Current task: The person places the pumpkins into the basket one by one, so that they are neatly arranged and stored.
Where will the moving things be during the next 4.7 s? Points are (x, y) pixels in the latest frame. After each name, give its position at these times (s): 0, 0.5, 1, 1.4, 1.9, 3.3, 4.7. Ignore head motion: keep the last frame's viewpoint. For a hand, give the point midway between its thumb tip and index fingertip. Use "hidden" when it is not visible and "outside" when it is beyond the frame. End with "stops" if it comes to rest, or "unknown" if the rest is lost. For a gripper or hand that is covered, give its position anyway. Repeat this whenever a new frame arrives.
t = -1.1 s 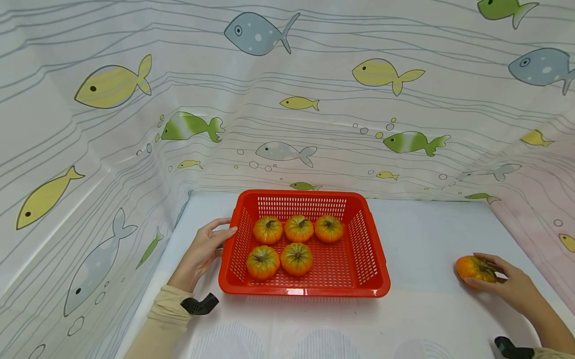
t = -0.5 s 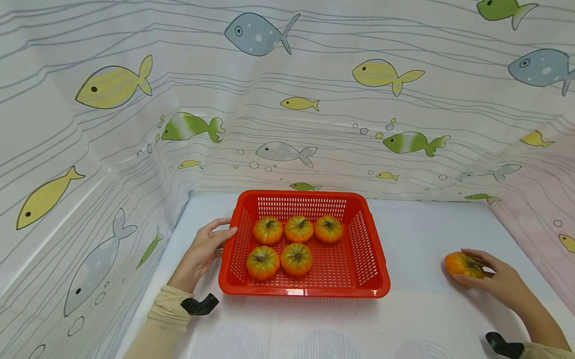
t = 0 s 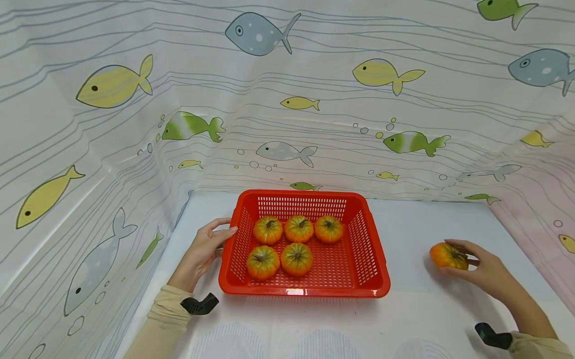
small orange pumpkin: (448, 258) (433, 248) (419, 240) (409, 232) (388, 228) (333, 249) (332, 262)
right hand: (440, 256) (424, 247) (409, 241) (398, 235) (377, 232) (322, 255) (316, 256)

